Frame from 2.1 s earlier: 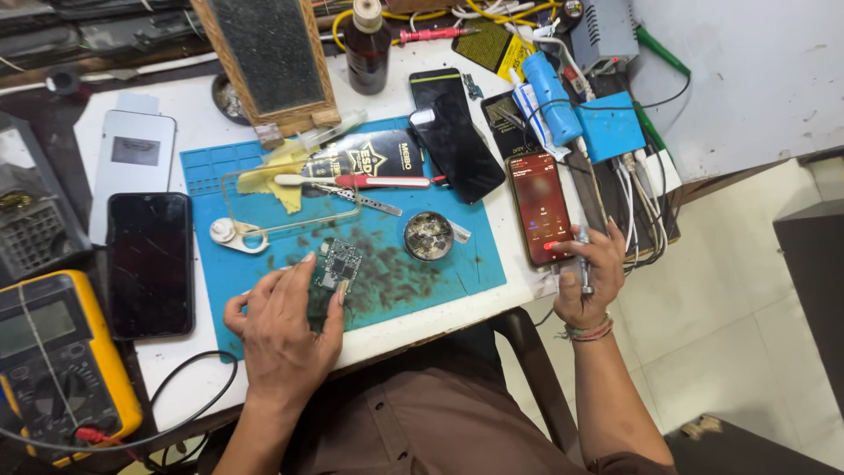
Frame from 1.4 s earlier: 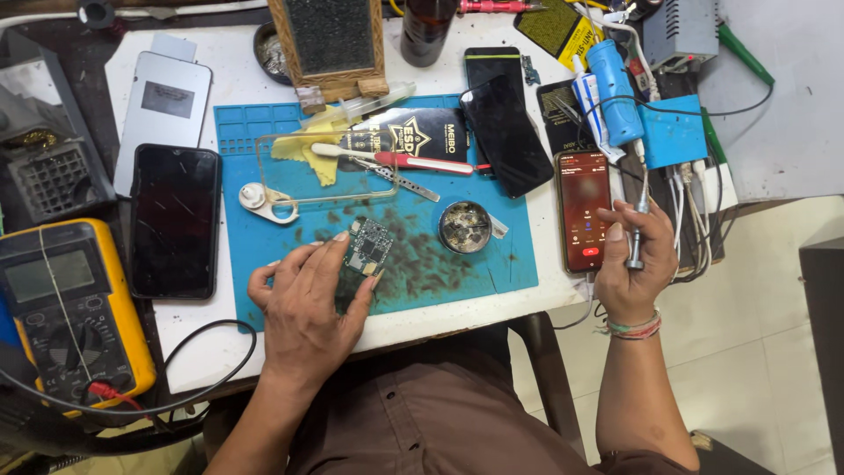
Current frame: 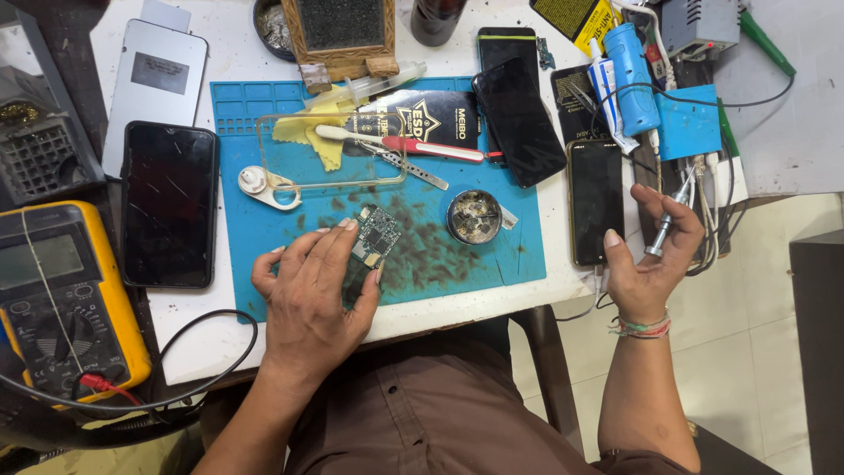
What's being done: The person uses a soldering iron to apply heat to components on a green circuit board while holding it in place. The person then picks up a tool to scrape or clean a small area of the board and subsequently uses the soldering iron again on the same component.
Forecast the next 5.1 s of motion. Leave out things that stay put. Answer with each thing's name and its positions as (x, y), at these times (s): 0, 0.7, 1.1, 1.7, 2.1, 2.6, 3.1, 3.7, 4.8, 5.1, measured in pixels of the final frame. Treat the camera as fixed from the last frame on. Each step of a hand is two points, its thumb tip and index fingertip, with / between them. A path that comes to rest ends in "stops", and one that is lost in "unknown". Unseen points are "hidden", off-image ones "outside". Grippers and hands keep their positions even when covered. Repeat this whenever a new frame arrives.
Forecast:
silver precision knife: (667, 222) (672, 219) (683, 205) (681, 205) (693, 221) (647, 230) (622, 216) (630, 250) (517, 236) (518, 226)
left hand: (374, 275)/(351, 224) (376, 275)/(350, 223) (377, 275)/(353, 223) (376, 277)/(351, 224) (376, 279)/(351, 226) (376, 277)/(351, 225) (375, 279)/(348, 225) (374, 282)/(343, 227) (473, 293)/(459, 229) (471, 290)/(459, 229)
right hand: (612, 236)/(664, 206) (612, 237)/(669, 207) (601, 244)/(698, 179) (610, 230)/(690, 180) (648, 218)/(687, 203) (614, 234)/(635, 213) (586, 226)/(605, 201) (629, 252)/(623, 230) (500, 227)/(504, 215) (501, 219)/(501, 205)

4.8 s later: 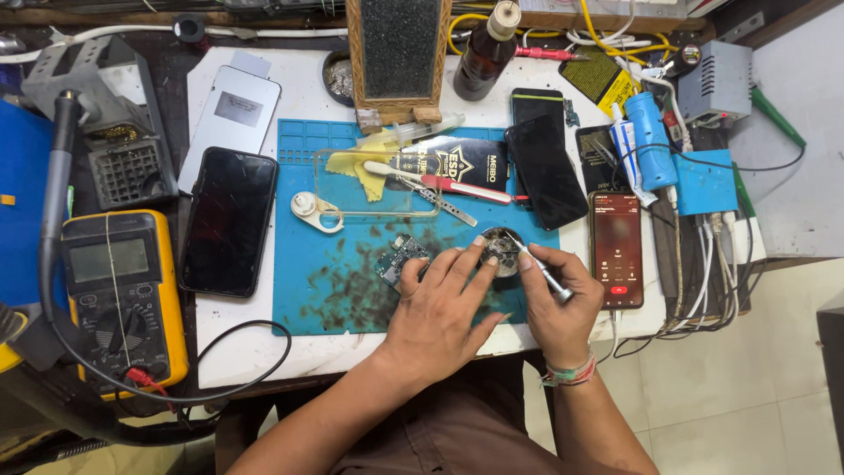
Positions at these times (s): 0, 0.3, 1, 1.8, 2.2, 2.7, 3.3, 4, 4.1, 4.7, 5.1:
silver precision knife: (542, 270) (543, 261) (547, 279) (463, 314) (462, 312) (459, 313) (656, 332) (644, 330) (603, 339) (461, 312) (458, 311)
left hand: (498, 320)/(490, 259) (497, 317)/(490, 259) (449, 313)/(426, 254) (405, 310)/(400, 283) stops
right hand: (526, 260)/(530, 250) (528, 253)/(528, 241) (545, 271)/(532, 264) (448, 313)/(457, 297) (446, 313)/(454, 295) (452, 318)/(447, 302) (623, 325)/(676, 305) (597, 330)/(656, 313) (576, 341)/(602, 318) (452, 312)/(456, 297) (446, 312)/(451, 296)

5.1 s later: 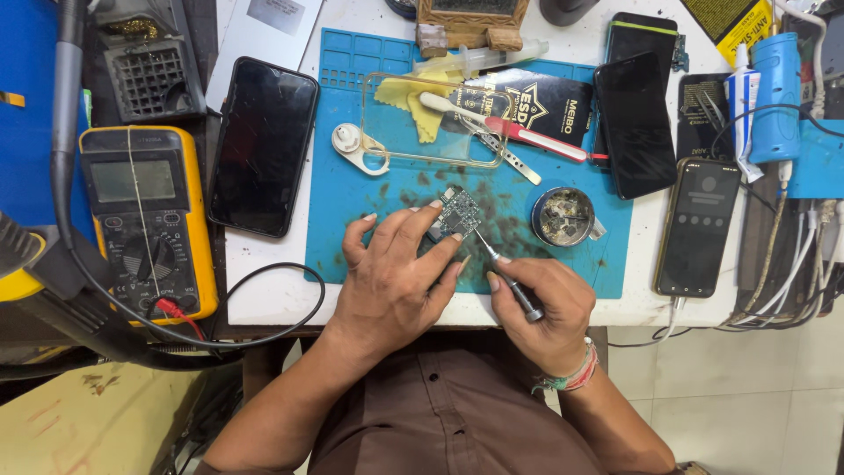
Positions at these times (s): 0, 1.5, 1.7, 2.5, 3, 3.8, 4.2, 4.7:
silver precision knife: (509, 278) (557, 178) (572, 190) stops
right hand: (495, 278)/(504, 261) (573, 186)/(581, 169) (729, 211)/(763, 191) unknown

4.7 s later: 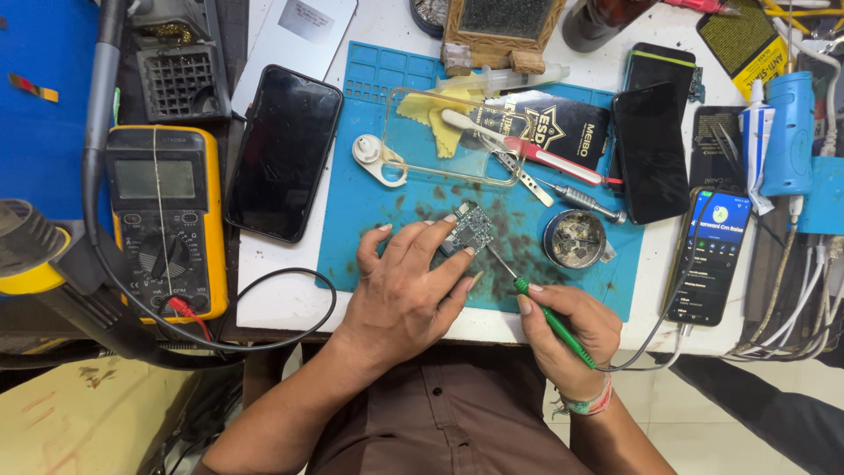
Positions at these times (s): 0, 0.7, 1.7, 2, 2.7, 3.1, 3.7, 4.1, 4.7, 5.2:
green soldering iron: (543, 309) (544, 311) (545, 314) (546, 313) (544, 315) (614, 341) (749, 291) (749, 347) (558, 311) (554, 308)
right hand: (527, 298)/(536, 287) (527, 300)/(534, 289) (527, 302)/(534, 291) (528, 301)/(536, 290) (526, 304)/(533, 292) (594, 349)/(591, 316) (660, 309)/(757, 256) (715, 333)/(765, 305) (538, 303)/(547, 283) (536, 295)/(546, 284)

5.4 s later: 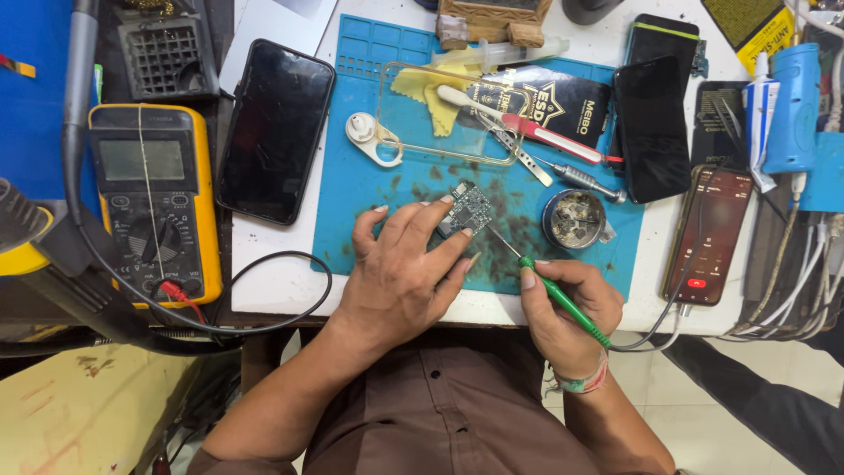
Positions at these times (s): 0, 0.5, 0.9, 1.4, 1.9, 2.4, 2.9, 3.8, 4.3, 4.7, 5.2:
right hand: (530, 271)/(542, 265) (525, 273)/(536, 267) (524, 273)/(536, 268) (525, 273)/(535, 268) (525, 273)/(535, 268) (524, 272)/(535, 267) (525, 271)/(536, 266) (547, 285)/(550, 259) (532, 261)/(536, 241) (536, 272)/(542, 259) (535, 266)/(544, 259)

